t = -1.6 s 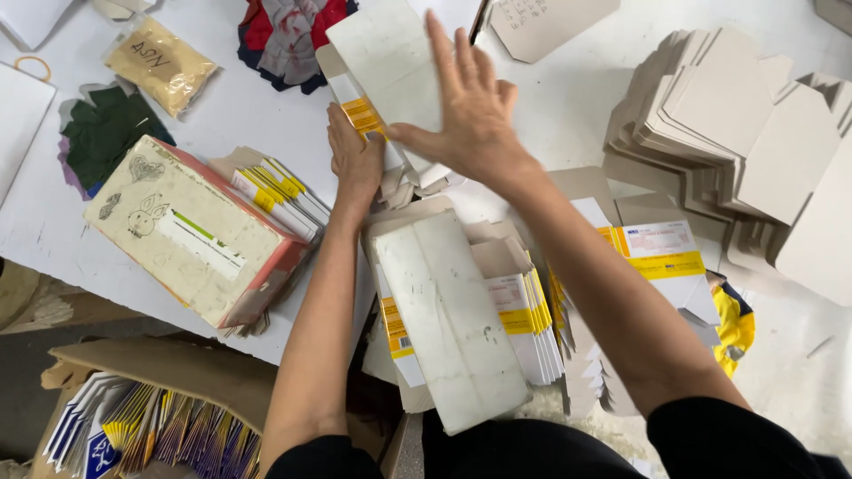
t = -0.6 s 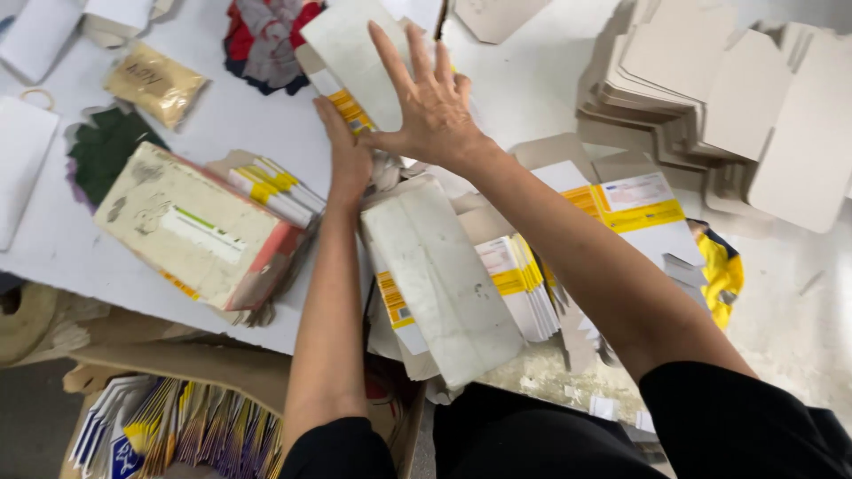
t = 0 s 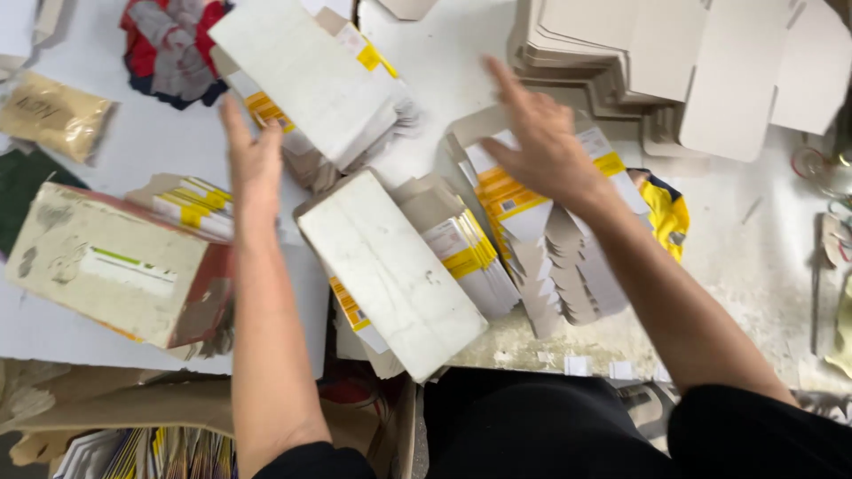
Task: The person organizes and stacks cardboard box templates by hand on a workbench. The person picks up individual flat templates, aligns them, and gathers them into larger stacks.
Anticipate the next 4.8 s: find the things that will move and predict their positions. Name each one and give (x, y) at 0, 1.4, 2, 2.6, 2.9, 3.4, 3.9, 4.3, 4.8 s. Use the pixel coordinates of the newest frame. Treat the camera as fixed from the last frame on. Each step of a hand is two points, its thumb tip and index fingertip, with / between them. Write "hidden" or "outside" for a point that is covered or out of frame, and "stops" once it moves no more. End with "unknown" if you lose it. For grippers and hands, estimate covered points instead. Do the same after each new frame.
stack of yellow-and-white printed box templates: (552, 213) (641, 213) (545, 190) (632, 232) (669, 250) (657, 242) (677, 236) (663, 271) outside
left hand: (272, 122)/(227, 97) (706, 227)/(577, 171) (545, 242)/(505, 211) (623, 271)/(536, 215) (669, 290)/(651, 270) (629, 272)/(651, 250) (661, 291)/(630, 208) (618, 224)/(619, 207) (657, 294)/(659, 272)
right hand: (480, 150)/(495, 57) (665, 184)/(702, 106) (589, 198)/(639, 112) (720, 293)/(815, 212) (753, 312)/outside (701, 276)/(821, 218) (800, 279)/(812, 190) (771, 235)/(715, 219) outside

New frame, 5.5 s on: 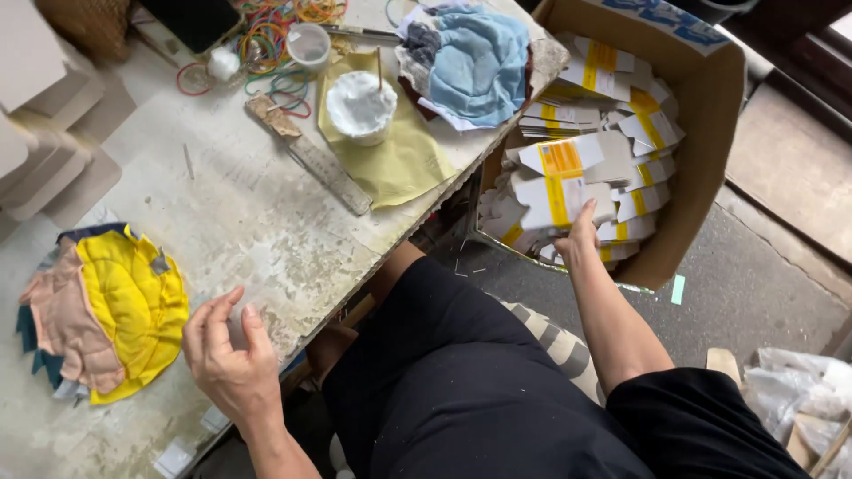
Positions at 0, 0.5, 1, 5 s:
stack of yellow-and-white printed box templates: (570, 180) (374, 256) stops
left hand: (250, 312)/(239, 299) (230, 304)/(219, 293) (186, 393)/(168, 389) unknown
right hand: (597, 200)/(591, 221) (533, 229)/(571, 214) (369, 291)/(352, 259) unknown

